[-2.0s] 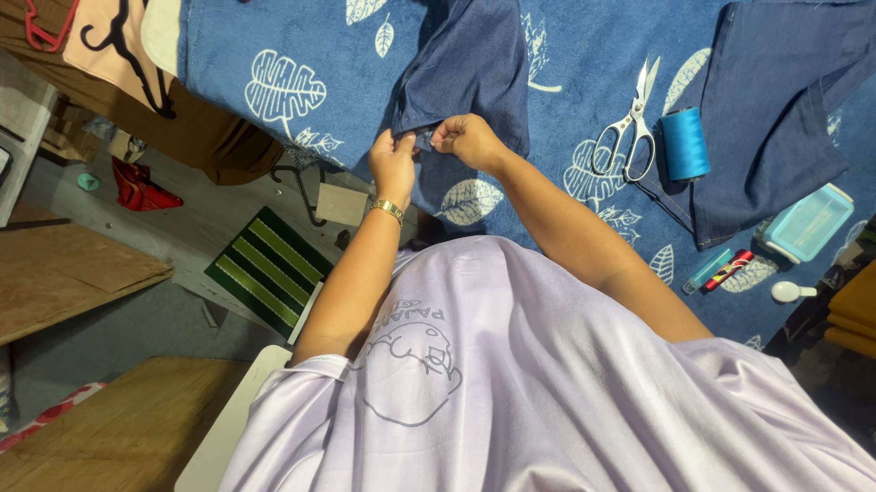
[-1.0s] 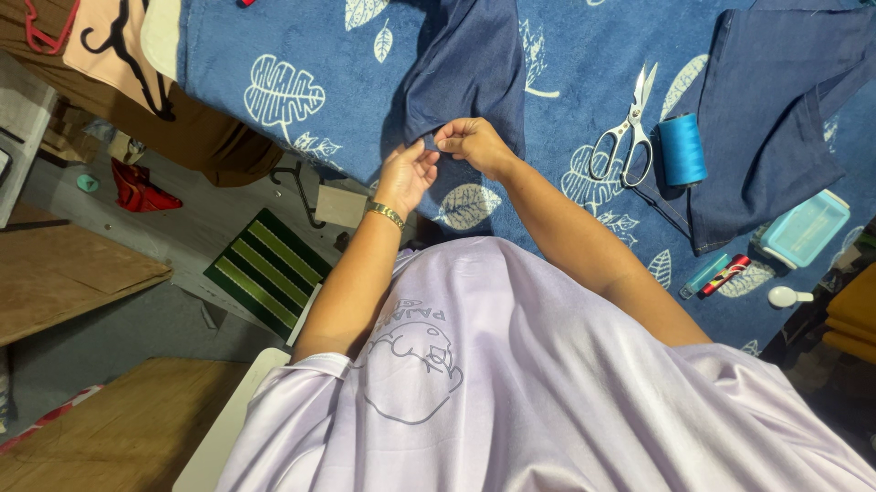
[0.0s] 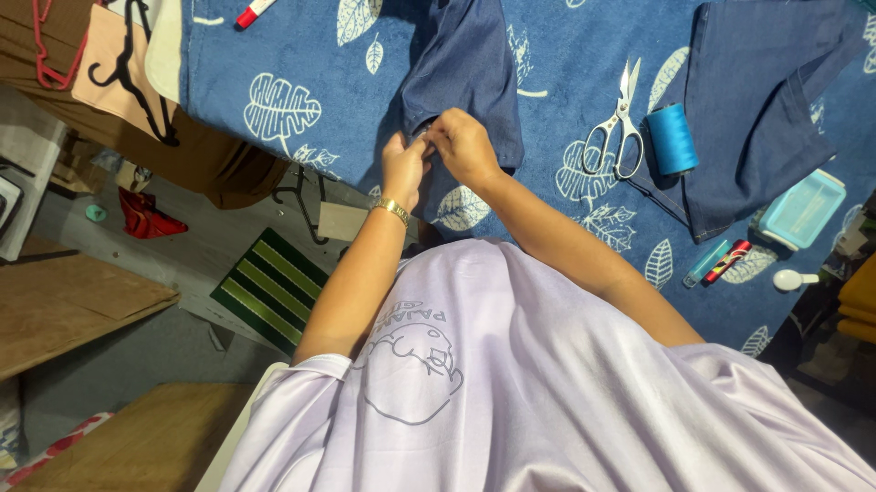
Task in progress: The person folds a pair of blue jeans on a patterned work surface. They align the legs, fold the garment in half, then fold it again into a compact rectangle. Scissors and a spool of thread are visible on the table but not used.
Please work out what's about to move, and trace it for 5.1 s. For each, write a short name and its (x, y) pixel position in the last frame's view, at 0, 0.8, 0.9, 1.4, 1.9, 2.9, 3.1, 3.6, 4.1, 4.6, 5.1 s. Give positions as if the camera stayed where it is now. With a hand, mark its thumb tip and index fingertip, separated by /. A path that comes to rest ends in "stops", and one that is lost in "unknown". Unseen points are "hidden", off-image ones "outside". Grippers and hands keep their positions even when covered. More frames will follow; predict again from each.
blue denim jeans: (460, 71) (458, 82) (456, 81) (461, 79) (542, 48) (525, 66) (526, 70) (544, 42) (565, 55) (565, 108) (568, 115)
sewing needle with blue thread: (424, 134) (487, 136) (494, 136) (527, 137) hidden hidden (664, 94) hidden hidden hidden hidden
left hand: (424, 137)/(425, 133) (390, 152)/(389, 139) (384, 152)/(382, 139) (394, 144)/(375, 118) (521, 113)/(527, 103) (435, 125)/(431, 116) (427, 133)/(436, 117) (484, 85)/(476, 96) (463, 115)/(472, 98) (512, 177)/(528, 171) (540, 139)/(521, 127)
right hand: (431, 131)/(437, 131) (596, 32)/(588, 42) (640, 24)/(631, 35) (526, 132)/(541, 124) (635, 72)/(644, 83) (631, 90)/(618, 89) (678, 97)/(671, 89) (498, 137)/(553, 90) (628, 151)/(675, 133) (586, 194)/(623, 169) (593, 186)/(590, 176)

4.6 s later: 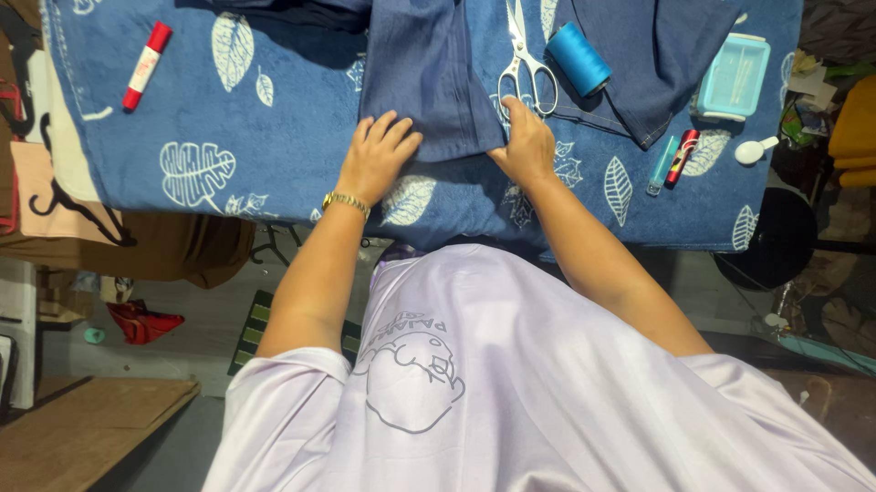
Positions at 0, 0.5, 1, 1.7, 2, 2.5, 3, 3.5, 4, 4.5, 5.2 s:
blue denim jeans: (422, 61) (426, 68) (413, 73) outside outside outside outside outside outside outside outside
sewing needle with blue thread: hidden hidden hidden (405, 86) (405, 78) (403, 86) (399, 103) (397, 96) (394, 89) stops
left hand: (401, 149)/(412, 137) (417, 101)/(394, 96) (405, 182)/(397, 182) (370, 76)/(374, 68) (364, 59)/(367, 51) (373, 63)/(373, 56) (373, 65)/(374, 59) (388, 69)/(388, 67) (373, 56)/(372, 55) (367, 53)/(369, 54) (368, 50)/(372, 51)
right hand: (485, 137)/(507, 99) (475, 128)/(470, 119) (426, 121)/(417, 119) (415, 83)/(410, 80) (409, 80)/(407, 74) (411, 90)/(409, 86) (406, 106)/(406, 104) (403, 99)/(403, 99) (399, 93)/(397, 91) (401, 94)/(395, 86) (400, 88)/(392, 78)

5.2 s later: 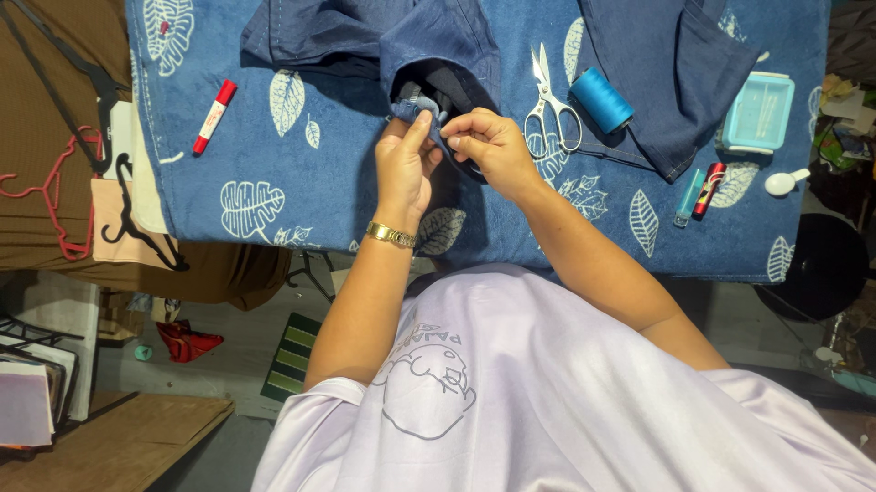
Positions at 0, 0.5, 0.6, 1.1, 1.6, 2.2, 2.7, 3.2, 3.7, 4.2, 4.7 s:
left hand: (423, 112)/(426, 112) (429, 113)/(432, 111) (424, 110)/(429, 108) (417, 105)/(422, 108) (440, 121)/(433, 121) (421, 104)/(425, 114) (417, 105)/(421, 109) (429, 107)/(430, 109) (423, 99)/(426, 105) (427, 101)/(428, 97) (436, 106)/(427, 99)
right hand: (450, 142)/(443, 134) (448, 134)/(443, 126) (447, 133)/(443, 127) (447, 138)/(439, 129) (450, 135)/(450, 137) (449, 139)/(444, 132) (455, 138)/(449, 129) (456, 130)/(451, 123) (457, 126)/(452, 118) stops

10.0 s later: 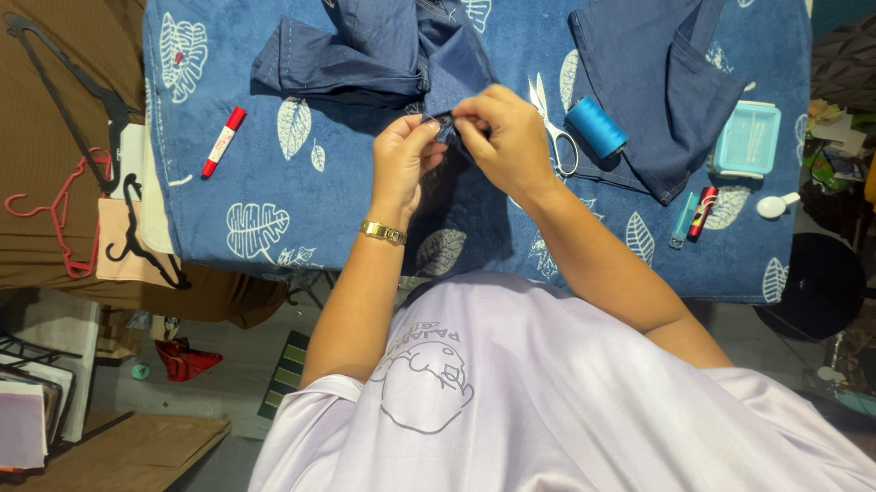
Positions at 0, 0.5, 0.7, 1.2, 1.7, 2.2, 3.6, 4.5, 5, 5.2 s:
blue denim jeans: (420, 61) (416, 59) (407, 57) (413, 66) (404, 77) (404, 78) (414, 72) stops
sewing needle with blue thread: (450, 119) (421, 106) (418, 88) (480, 60) hidden hidden (426, 139) stops
left hand: (432, 123)/(433, 123) (432, 133)/(421, 109) (433, 142)/(415, 132) (395, 155)/(395, 148) (360, 168)/(363, 158) (360, 173)/(363, 167) (410, 137)/(410, 123) (411, 136)/(410, 119) (415, 139)/(413, 122) (415, 140)/(415, 125)
right hand: (463, 121)/(462, 113) (426, 110)/(430, 104) (419, 88)/(426, 91) (506, 15)/(501, 24) outside outside (441, 143)/(434, 133) (441, 149)/(437, 145) stops

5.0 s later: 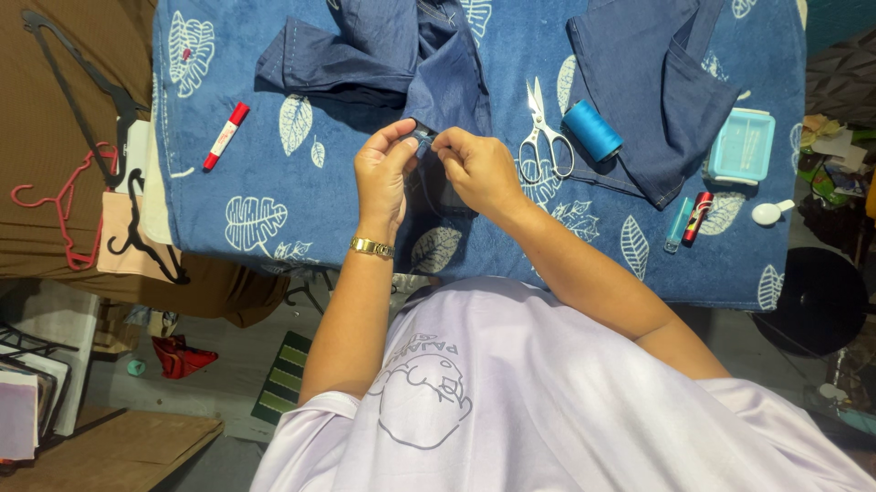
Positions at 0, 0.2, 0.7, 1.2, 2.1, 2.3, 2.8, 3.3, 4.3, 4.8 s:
sewing needle with blue thread: (428, 142) (430, 142) (430, 140) (438, 142) (432, 135) (430, 133) (427, 136) (424, 124) (428, 128) (439, 151)
left hand: (414, 140)/(413, 124) (414, 141)/(414, 126) (417, 142)/(417, 127) (414, 140)/(413, 125) (418, 128)/(416, 114) (400, 124)/(393, 108) (408, 128)/(400, 110) (408, 130)/(401, 112) (384, 122)/(376, 108) (364, 125)/(362, 119)
right hand: (441, 149)/(436, 145) (444, 149)/(438, 145) (444, 145)/(437, 140) (449, 144)/(449, 139) (413, 129)/(408, 127) (441, 140)/(437, 135) (435, 140)/(433, 137) (433, 129)/(423, 120) (447, 129)/(439, 126) (450, 156)/(449, 157)

